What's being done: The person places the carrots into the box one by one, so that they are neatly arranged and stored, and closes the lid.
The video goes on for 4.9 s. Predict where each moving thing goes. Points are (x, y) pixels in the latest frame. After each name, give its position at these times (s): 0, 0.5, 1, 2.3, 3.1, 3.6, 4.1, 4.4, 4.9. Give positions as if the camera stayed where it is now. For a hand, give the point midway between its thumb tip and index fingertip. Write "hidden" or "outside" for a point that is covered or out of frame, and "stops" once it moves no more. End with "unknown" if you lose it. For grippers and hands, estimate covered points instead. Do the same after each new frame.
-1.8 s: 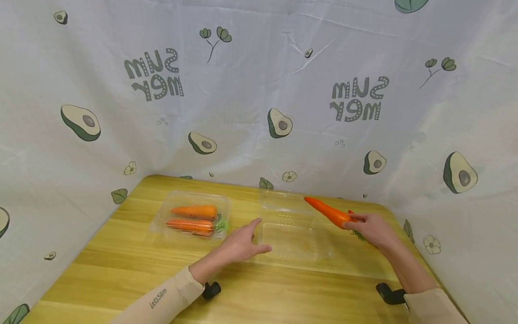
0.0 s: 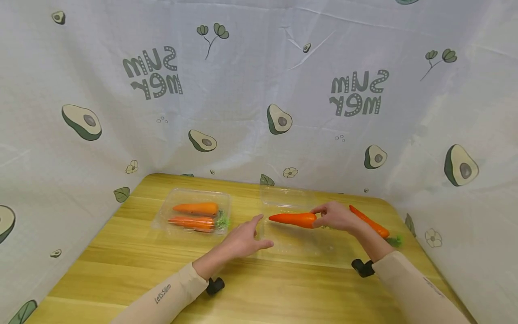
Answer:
right hand: (321, 222) (317, 223) (315, 224) (315, 221) (336, 213) (349, 211) (362, 210) (370, 212) (380, 214)

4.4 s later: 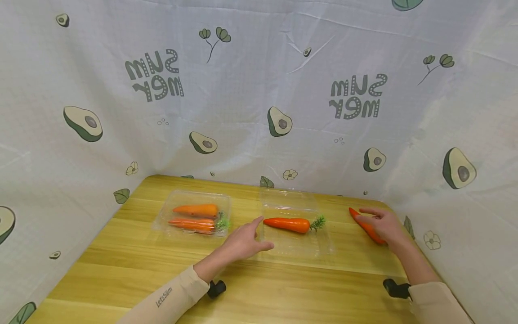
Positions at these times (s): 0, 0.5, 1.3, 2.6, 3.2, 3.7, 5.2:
right hand: (369, 214) (379, 216) (389, 223) (393, 234) stops

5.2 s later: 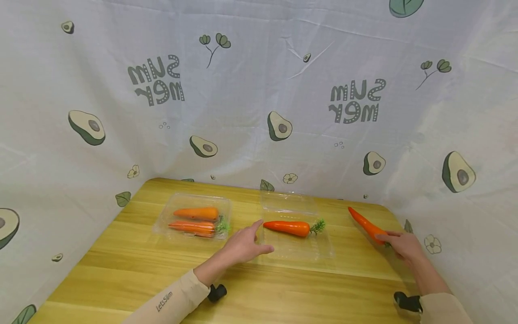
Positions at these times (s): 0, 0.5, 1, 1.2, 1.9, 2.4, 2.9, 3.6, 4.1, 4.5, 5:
orange carrot with green top: (370, 228) (365, 224) (360, 220) (356, 218) (342, 217) (331, 219) (321, 224) (309, 229) (299, 231) (293, 234) (291, 236)
right hand: (394, 237) (389, 232) (382, 228) (379, 227) (366, 224) (355, 225) (345, 228) (331, 232) (321, 234) (316, 236) (313, 240)

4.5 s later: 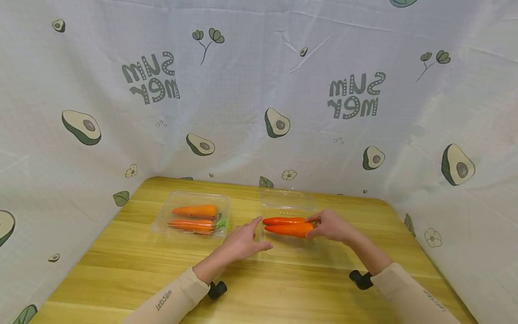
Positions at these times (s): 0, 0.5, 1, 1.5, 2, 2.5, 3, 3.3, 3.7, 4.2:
left hand: (277, 232) (277, 232) (277, 232) (278, 229) (278, 216) (274, 209) (273, 206) stops
right hand: (315, 232) (312, 236) (313, 238) (313, 238) (321, 219) (329, 211) stops

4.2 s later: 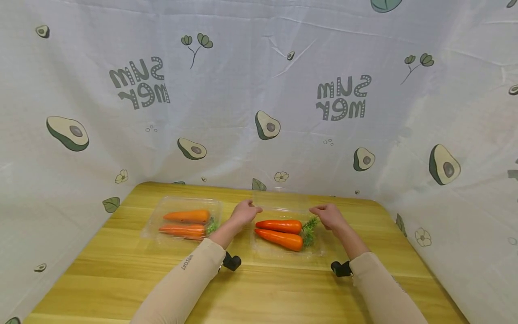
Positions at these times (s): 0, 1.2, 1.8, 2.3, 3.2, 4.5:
right hand: (321, 210) (322, 210) (321, 212) (321, 212) (328, 202) (339, 218)

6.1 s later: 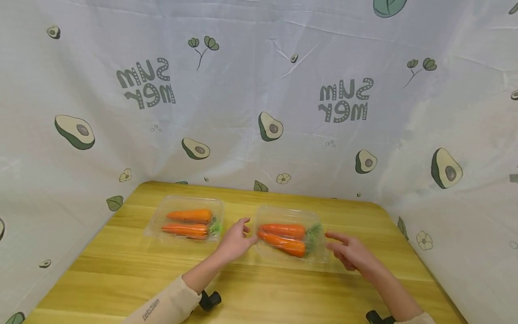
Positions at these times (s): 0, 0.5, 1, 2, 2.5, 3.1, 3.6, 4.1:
clear plastic box with hinged lid: (289, 235) (288, 235) (287, 232) (283, 227) (284, 227) (283, 227) (283, 226) hidden
left hand: (264, 230) (265, 250) (267, 248) stops
right hand: (335, 239) (334, 247) (331, 243) (325, 247) stops

